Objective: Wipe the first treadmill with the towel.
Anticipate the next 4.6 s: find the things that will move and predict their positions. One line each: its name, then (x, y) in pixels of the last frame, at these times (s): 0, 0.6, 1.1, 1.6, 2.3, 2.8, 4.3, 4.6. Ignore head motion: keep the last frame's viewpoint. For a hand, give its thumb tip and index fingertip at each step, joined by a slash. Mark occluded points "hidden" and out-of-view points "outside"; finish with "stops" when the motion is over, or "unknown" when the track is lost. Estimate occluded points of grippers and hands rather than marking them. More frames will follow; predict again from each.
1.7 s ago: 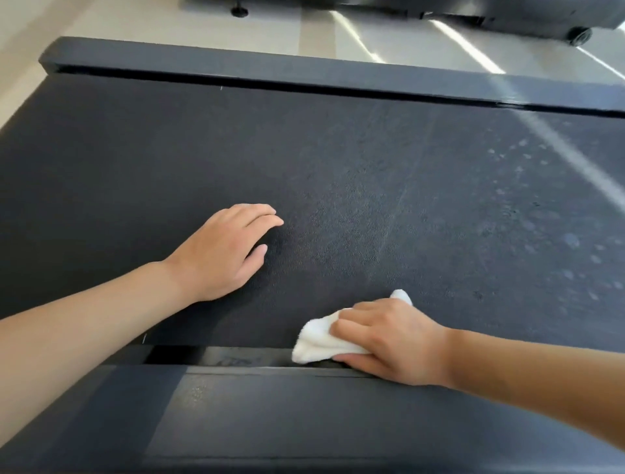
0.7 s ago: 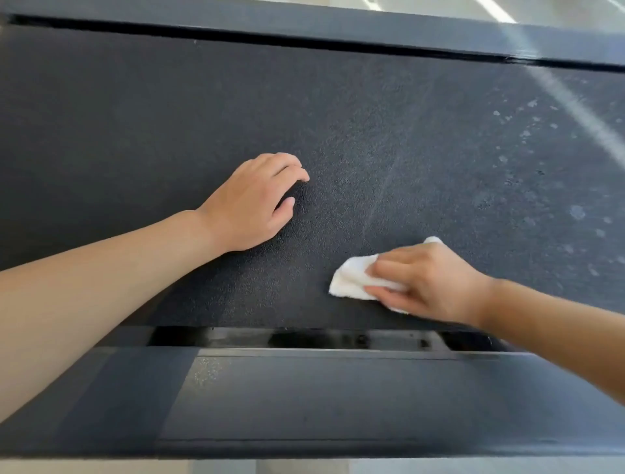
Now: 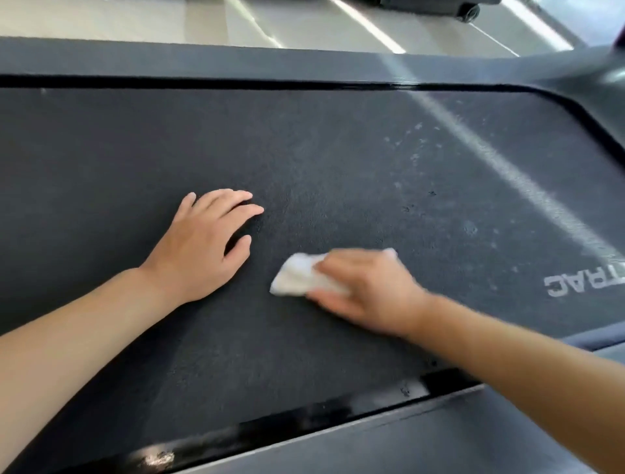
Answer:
white towel: (317, 275) (268, 338) (270, 195) (286, 293) (326, 238) (384, 118) (348, 212) (419, 139)
left hand: (244, 238)/(255, 213) (246, 238)/(258, 215) (162, 237)/(180, 213) (213, 253)/(231, 227) (285, 194)/(291, 166) (319, 175)/(317, 155) (302, 181)/(314, 164) (322, 181)/(319, 167)
right hand: (315, 292)/(324, 280) (258, 364)/(269, 352) (250, 188)/(281, 199) (279, 305)/(303, 291) (321, 248)/(329, 237) (376, 116)/(390, 125) (337, 221)/(348, 217) (407, 143)/(421, 139)

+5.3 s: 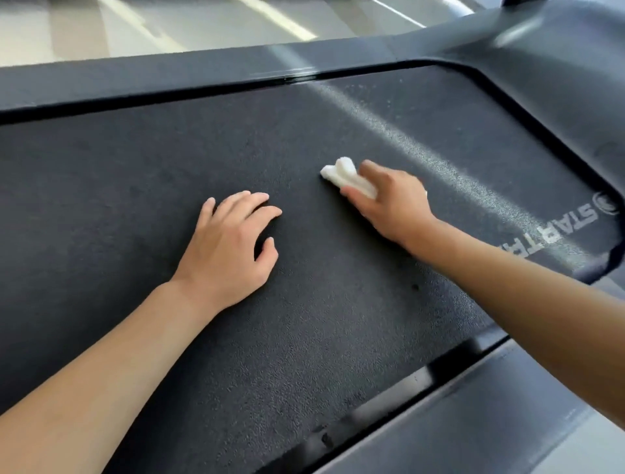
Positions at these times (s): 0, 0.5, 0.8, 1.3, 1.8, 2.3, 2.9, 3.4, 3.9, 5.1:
white towel: (359, 183) (361, 180) (345, 191) (235, 251) (219, 389) (302, 406) (316, 405) (406, 249) (288, 318) (49, 322)
left hand: (266, 241)/(272, 216) (268, 238)/(273, 213) (245, 235)/(248, 217) (107, 316)/(126, 269) (164, 337)/(176, 287) (211, 324)/(227, 289) (238, 324)/(251, 291) (269, 306)/(275, 273) (213, 301)/(222, 267) outside
right hand: (346, 188)/(366, 186) (349, 186)/(372, 187) (336, 193)/(360, 200) (220, 258)/(243, 249) (212, 414)/(244, 393) (300, 419)/(326, 399) (315, 415)/(348, 399) (400, 251)/(413, 241) (281, 339)/(302, 321) (33, 335)/(67, 322)

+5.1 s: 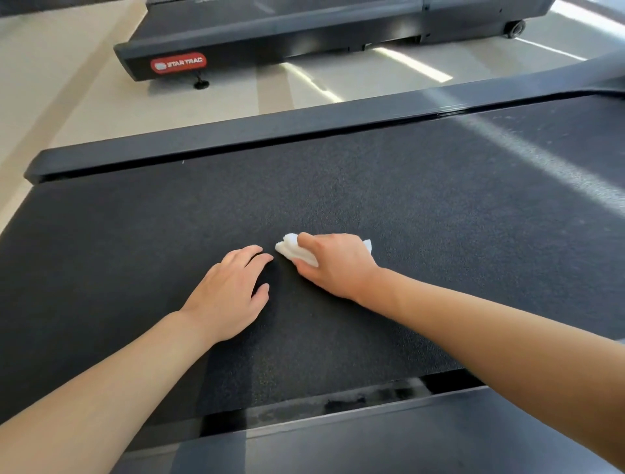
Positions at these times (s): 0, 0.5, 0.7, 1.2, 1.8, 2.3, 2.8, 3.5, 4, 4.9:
white towel: (307, 252) (386, 263) (453, 235) (499, 190) (429, 129) (479, 239) (406, 295) (495, 255) (468, 246) (407, 229)
left hand: (265, 283)/(268, 253) (353, 260)/(349, 241) (379, 243)/(374, 227) (394, 203)/(389, 190) (392, 203)/(389, 189) (394, 243)/(393, 224) (373, 262)/(376, 242) (387, 266)/(386, 245) (375, 267)/(375, 244) (349, 264)/(348, 240)
right hand: (297, 258)/(316, 253) (380, 268)/(404, 266) (445, 239)/(467, 238) (490, 193)/(505, 192) (422, 129)/(429, 128) (482, 243)/(492, 240) (396, 303)/(413, 299) (481, 262)/(503, 261) (459, 249)/(478, 249) (397, 234)/(418, 237)

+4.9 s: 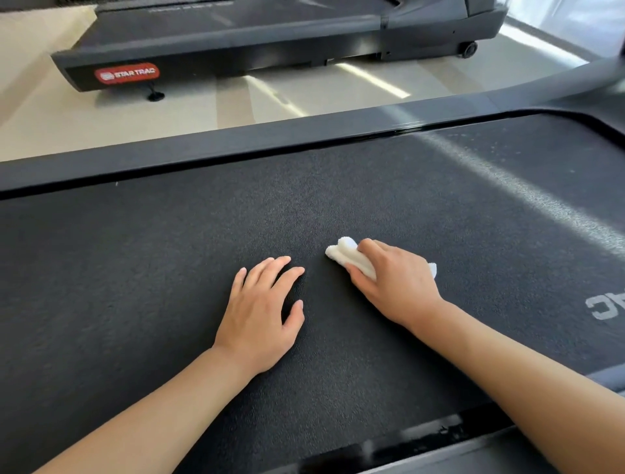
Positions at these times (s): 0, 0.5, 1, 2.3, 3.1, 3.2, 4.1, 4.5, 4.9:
white towel: (361, 259) (363, 263) (458, 261) (468, 251) (404, 164) (376, 160) (395, 201) (396, 215) (396, 203)
left hand: (298, 302)/(299, 272) (299, 301)/(303, 271) (369, 271)/(367, 246) (367, 264)/(367, 239) (374, 247)/(363, 224) (373, 248)/(363, 224) (371, 216)/(366, 198) (368, 213)/(368, 196) (374, 214)/(366, 191)
right hand: (351, 265)/(374, 268) (354, 267)/(375, 269) (451, 265)/(474, 270) (458, 257)/(479, 259) (397, 163)/(406, 161) (369, 161)/(378, 159) (387, 203)/(400, 203) (386, 215)/(407, 215) (388, 202)/(403, 202)

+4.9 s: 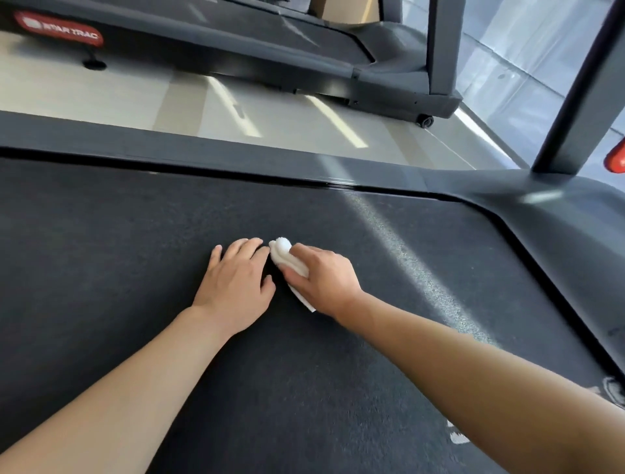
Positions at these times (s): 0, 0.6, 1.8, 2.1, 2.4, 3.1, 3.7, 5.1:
white towel: (293, 267) (417, 214) (378, 270) (388, 273) (335, 388) (390, 379) (375, 403) (305, 338)
left hand: (268, 273)/(268, 244) (309, 278)/(305, 256) (293, 304)/(292, 279) (294, 303)/(292, 280) (297, 310)/(298, 286) (351, 328)/(351, 305) (358, 326)/(357, 304) (270, 324)/(278, 294)
right hand: (284, 264)/(301, 267) (409, 208)/(416, 215) (371, 270)/(381, 268) (380, 271)/(393, 275) (330, 411)/(337, 395) (388, 393)/(397, 383) (370, 423)/(382, 410) (298, 353)/(314, 345)

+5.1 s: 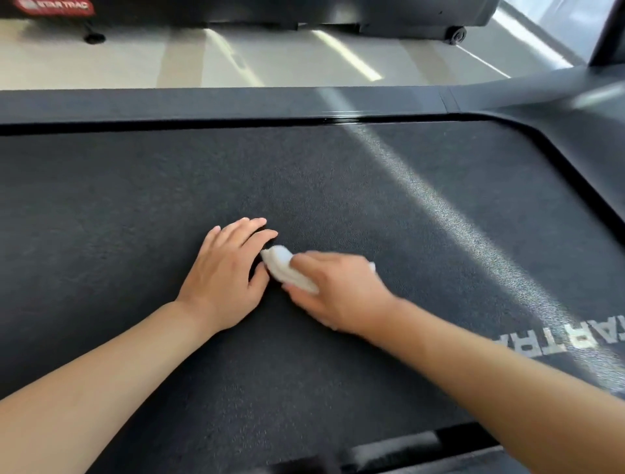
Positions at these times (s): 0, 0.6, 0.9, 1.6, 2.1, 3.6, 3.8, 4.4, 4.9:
white towel: (297, 273) (349, 227) (349, 226) (349, 226) (375, 258) (401, 149) (483, 157) (437, 126) (534, 147)
left hand: (263, 263)/(272, 235) (263, 263)/(272, 237) (263, 263)/(273, 237) (263, 264)/(273, 237) (294, 246)/(301, 221) (287, 210)/(292, 192) (343, 205)/(345, 187) (359, 202)/(357, 185) (357, 204)/(356, 185)
right hand: (290, 287)/(307, 280) (343, 235)/(358, 234) (343, 234)/(359, 232) (343, 234)/(356, 230) (376, 269)/(386, 263) (388, 141)/(400, 141) (475, 152)/(486, 155) (430, 123)/(436, 124) (530, 136)/(540, 148)

